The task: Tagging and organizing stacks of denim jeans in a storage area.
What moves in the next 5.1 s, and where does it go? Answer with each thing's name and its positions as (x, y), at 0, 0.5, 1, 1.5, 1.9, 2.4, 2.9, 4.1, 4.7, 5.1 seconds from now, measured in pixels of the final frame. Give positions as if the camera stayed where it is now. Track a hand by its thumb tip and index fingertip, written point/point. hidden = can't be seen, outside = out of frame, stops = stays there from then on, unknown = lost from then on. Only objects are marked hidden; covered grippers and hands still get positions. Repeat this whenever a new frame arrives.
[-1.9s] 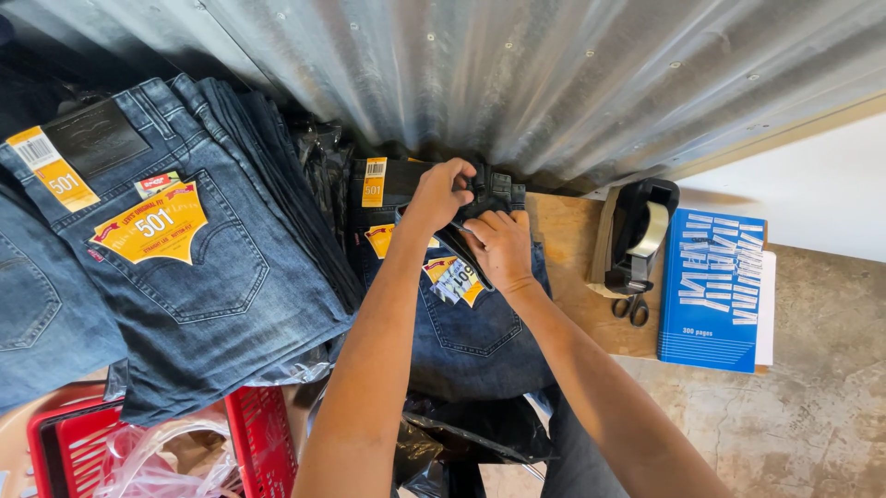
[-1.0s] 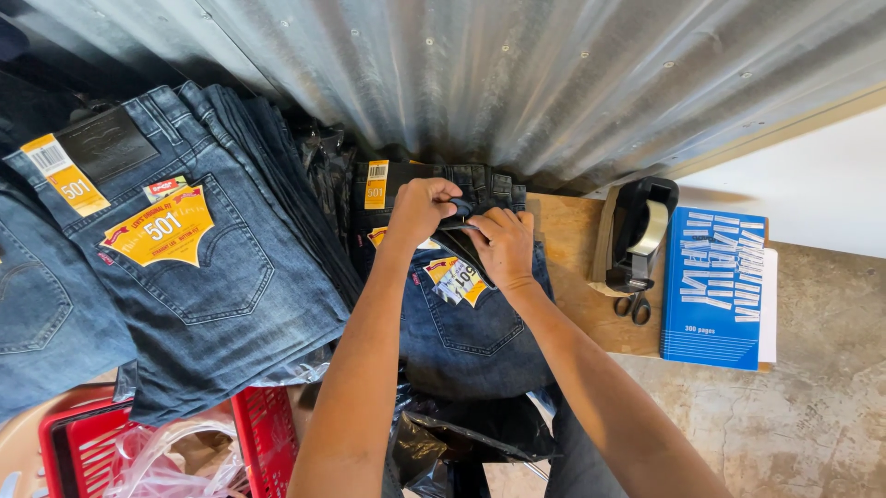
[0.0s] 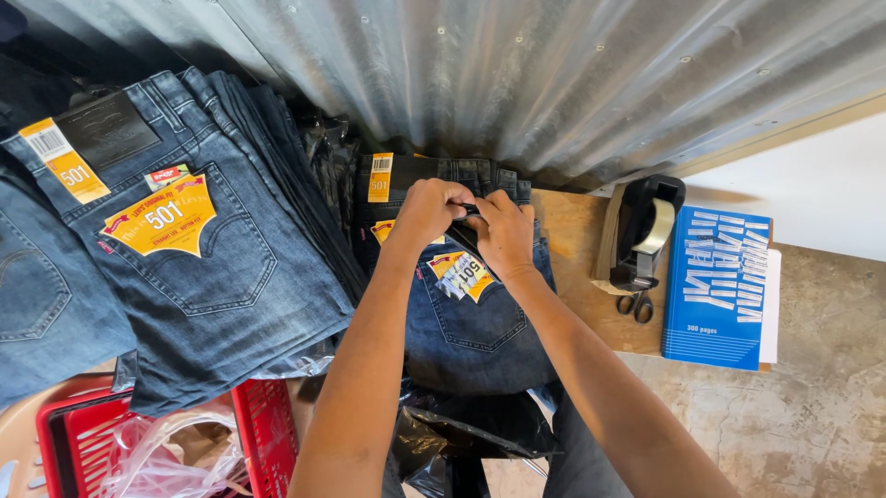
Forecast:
folded dark blue 501 jeans: (473, 302) (475, 285) (484, 288) (498, 289) (499, 291) (496, 294) (493, 287) (234, 214) (278, 201) (278, 201)
left hand: (462, 208)/(470, 196) (430, 239)/(411, 222) (455, 294)/(426, 286) (455, 295)/(425, 273) (523, 279)/(524, 269) (493, 234)/(494, 224) (455, 290)/(419, 285) (162, 301)/(100, 272) (226, 401)/(208, 380) (269, 412)/(268, 405)
right hand: (473, 220)/(476, 197) (520, 212)/(541, 191) (526, 286)/(552, 273) (547, 300)/(557, 285) (546, 298)/(579, 261) (518, 295)/(521, 271) (542, 308)/(576, 296) (304, 264)/(306, 214) (238, 391)/(220, 385) (255, 434)/(222, 423)

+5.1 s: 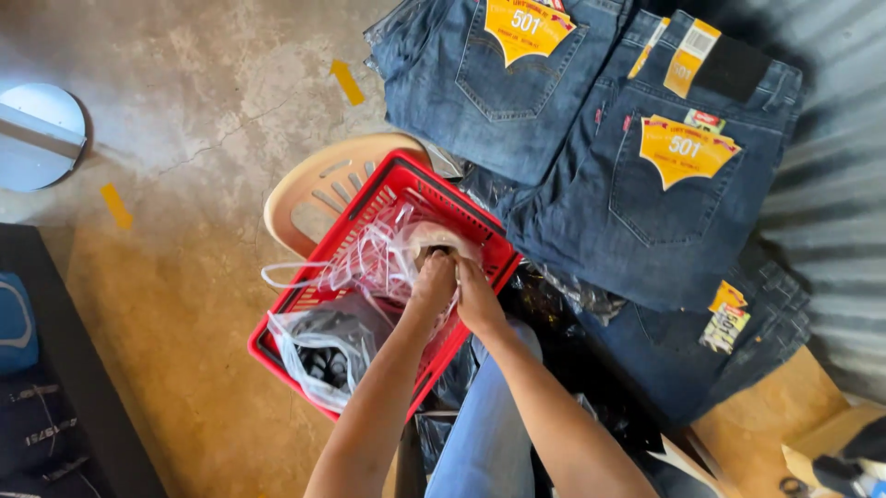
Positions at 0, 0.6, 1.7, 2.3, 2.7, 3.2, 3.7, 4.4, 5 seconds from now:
folded dark blue 501 jeans: (699, 339) (699, 339) (699, 339) (699, 339) (699, 339) (699, 339) (699, 339) (699, 339) (745, 301)
small black security tag: hidden hidden hidden hidden hidden (333, 365) (494, 334) hidden hidden
left hand: (450, 273)/(451, 267) (460, 251)/(461, 247) (441, 253)/(442, 249) (405, 286)/(409, 287) (355, 330)/(356, 331) (358, 357)/(344, 349) (495, 342)/(488, 319) (702, 356)/(699, 343) (703, 343)/(692, 333)
right hand: (463, 282)/(457, 254) (445, 266)/(439, 233) (457, 266)/(453, 242) (437, 294)/(433, 272) (382, 344)/(368, 323) (376, 350)/(372, 331) (508, 313)/(492, 312) (712, 371)/(715, 363) (720, 345)/(721, 358)

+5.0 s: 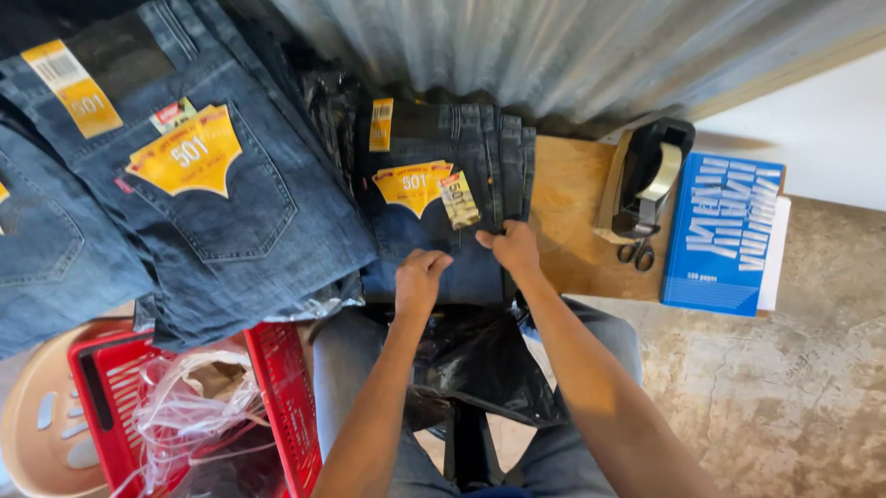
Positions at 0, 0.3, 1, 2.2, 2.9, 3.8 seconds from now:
folded dark blue 501 jeans: (432, 205) (445, 214) (506, 215) (521, 231) (527, 232) (518, 237)
folded dark 501 jeans: (519, 173) (519, 173) (588, 176) hidden hidden (529, 114)
left hand: (450, 259)/(442, 255) (491, 308)/(479, 271) (507, 313)/(507, 278) (499, 216)/(491, 202) (510, 140)/(516, 119) (502, 203)/(512, 193)
right hand: (477, 236)/(495, 238) (498, 227)/(508, 227) (546, 206)/(535, 182) (559, 128)/(577, 134) (568, 174)/(577, 166) (536, 157)/(534, 130)

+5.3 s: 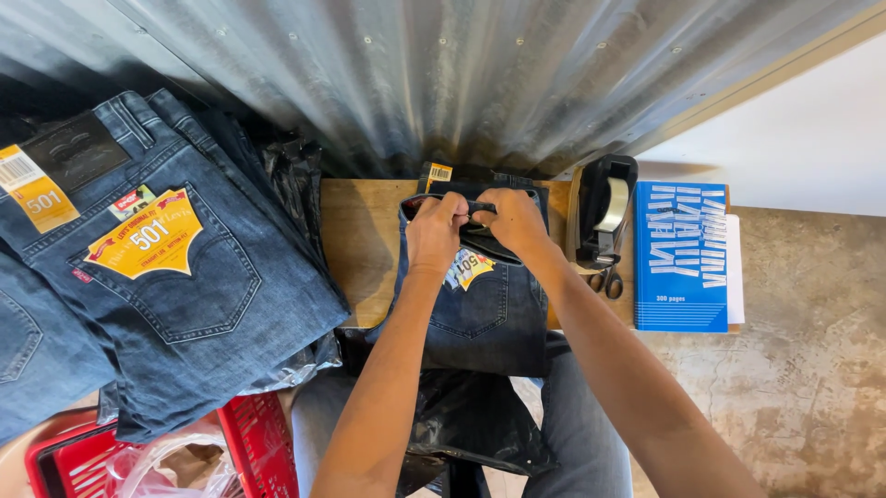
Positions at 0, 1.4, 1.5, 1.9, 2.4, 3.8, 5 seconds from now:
small black security tag: hidden hidden hidden hidden (481, 169) (464, 208) hidden
left hand: (461, 214)/(461, 211) (465, 217)/(463, 205) (464, 216)/(463, 206) (460, 216)/(463, 208) (453, 227)/(460, 213) (458, 213)/(453, 201) (477, 263)/(459, 238)
right hand: (474, 216)/(479, 201) (472, 220)/(477, 206) (472, 221)/(477, 207) (474, 222)/(477, 211) (481, 177)/(476, 159) (465, 236)/(460, 202) (499, 275)/(501, 243)

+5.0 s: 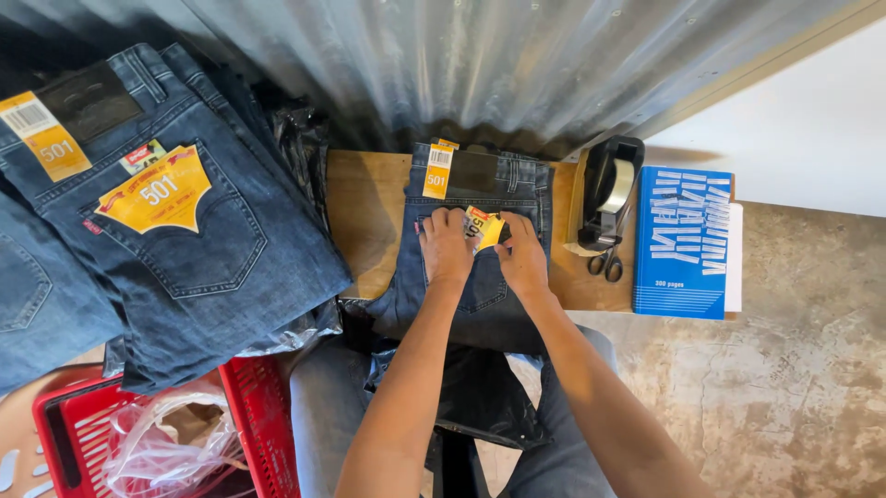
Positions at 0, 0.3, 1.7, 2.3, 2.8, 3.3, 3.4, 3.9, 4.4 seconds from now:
folded dark blue 501 jeans: (478, 252) (478, 251) (482, 254) (476, 258) (469, 254) (476, 261) (476, 262) (481, 255) (161, 211)
left hand: (476, 239)/(459, 213) (481, 239)/(468, 204) (467, 189)/(479, 179) (465, 329)/(457, 294) (392, 319)/(375, 327) (406, 281)/(420, 282) (415, 269)/(433, 279) (438, 297)/(420, 285) (154, 287)/(166, 260)
right hand: (497, 251)/(501, 219) (496, 244)/(498, 207) (497, 248)/(492, 232) (513, 322)/(553, 296) (530, 312)/(535, 311) (546, 269)/(519, 285) (525, 272)/(521, 284) (525, 294)/(527, 259) (294, 231)/(289, 150)

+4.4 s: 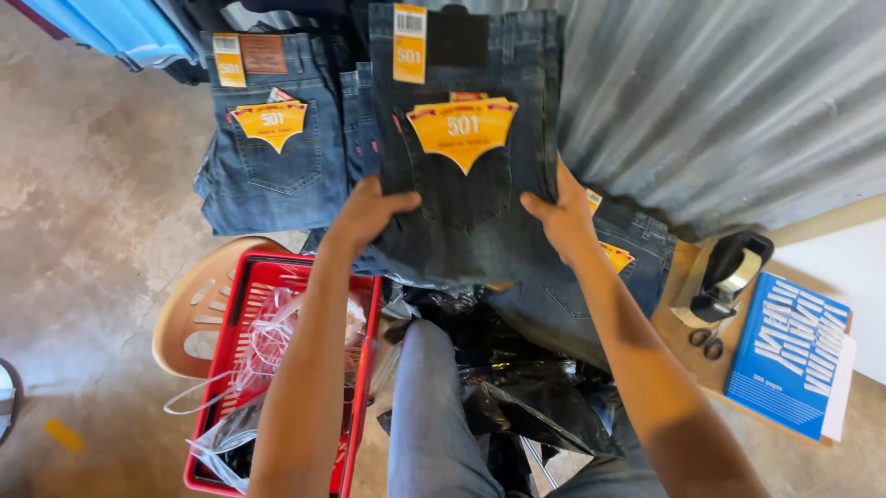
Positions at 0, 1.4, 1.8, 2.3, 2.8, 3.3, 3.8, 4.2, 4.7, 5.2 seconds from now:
folded dark blue 501 jeans: (464, 149) (408, 162) (446, 170) stops
left hand: (416, 200)/(419, 189) (420, 242)/(403, 193) (390, 259)/(376, 230) (366, 330)/(367, 321) (372, 311)/(373, 303) (367, 304)/(368, 299) (348, 320)/(349, 316) (326, 356)/(320, 346) (306, 394)/(299, 386) (268, 477)/(273, 471)
right hand: (523, 199)/(547, 143) (438, 233)/(432, 198) (402, 254)/(389, 236) (361, 343)/(340, 312) (350, 345)/(339, 318) (356, 339)/(341, 311) (357, 317)/(340, 297) (349, 325)/(331, 335) (330, 355)/(307, 378) (303, 441)/(300, 448)

